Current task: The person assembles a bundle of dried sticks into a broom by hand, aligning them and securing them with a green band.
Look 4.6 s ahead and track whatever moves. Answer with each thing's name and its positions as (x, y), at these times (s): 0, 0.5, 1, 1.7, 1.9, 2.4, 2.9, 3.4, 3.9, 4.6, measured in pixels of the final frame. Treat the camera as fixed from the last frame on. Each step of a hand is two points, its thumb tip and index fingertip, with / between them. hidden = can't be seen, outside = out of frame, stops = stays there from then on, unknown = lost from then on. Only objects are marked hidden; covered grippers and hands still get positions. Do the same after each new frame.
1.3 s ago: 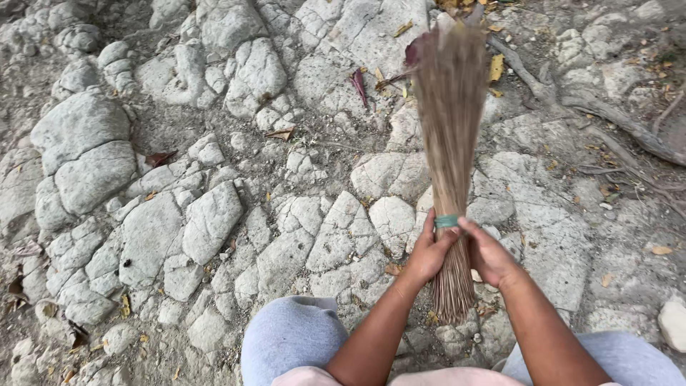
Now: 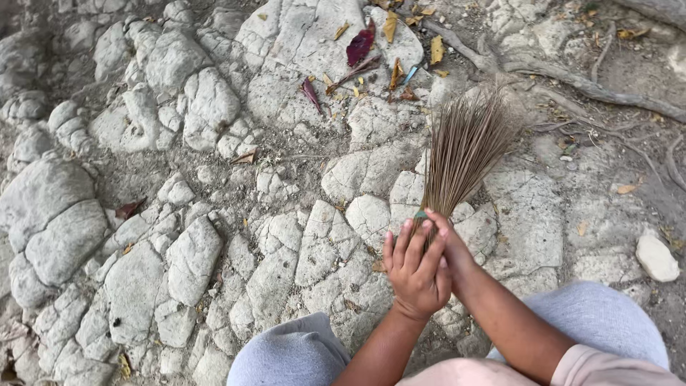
bundle of dried sticks with green band: (450, 184) (429, 184) (417, 178) (446, 156) (434, 148) (424, 180) (431, 168) (434, 150) (430, 159) (437, 157)
left hand: (445, 259)/(445, 231) (477, 289)/(475, 264) (492, 277)/(484, 254) (518, 246)/(497, 211) (481, 229)/(454, 196) (439, 220)/(424, 217) (443, 199)/(467, 200) (447, 190)/(472, 186) (439, 194)/(474, 190) (459, 194)/(479, 192)
right hand: (431, 209)/(418, 227) (429, 218)/(423, 228) (430, 213)/(422, 224) (463, 192)/(449, 198) (458, 194)/(449, 186) (450, 216)/(439, 223) (452, 240)/(456, 194) (456, 225)/(451, 191) (456, 229)/(452, 191) (468, 209)/(469, 176)

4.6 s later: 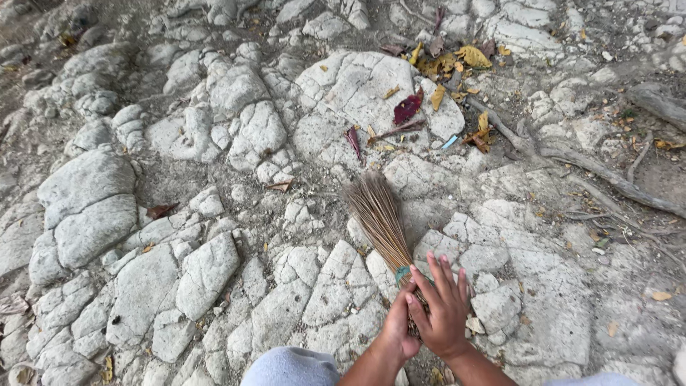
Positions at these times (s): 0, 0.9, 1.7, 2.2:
bundle of dried sticks with green band: (390, 242) (403, 205) (383, 226) (383, 212)
left hand: (407, 281)/(427, 281) (403, 278)/(401, 269) (403, 275)/(378, 257) (400, 271)/(387, 255)
right hand: (408, 297)/(414, 266) (412, 273)/(402, 268) (410, 271)/(405, 269) (410, 265)/(399, 262)

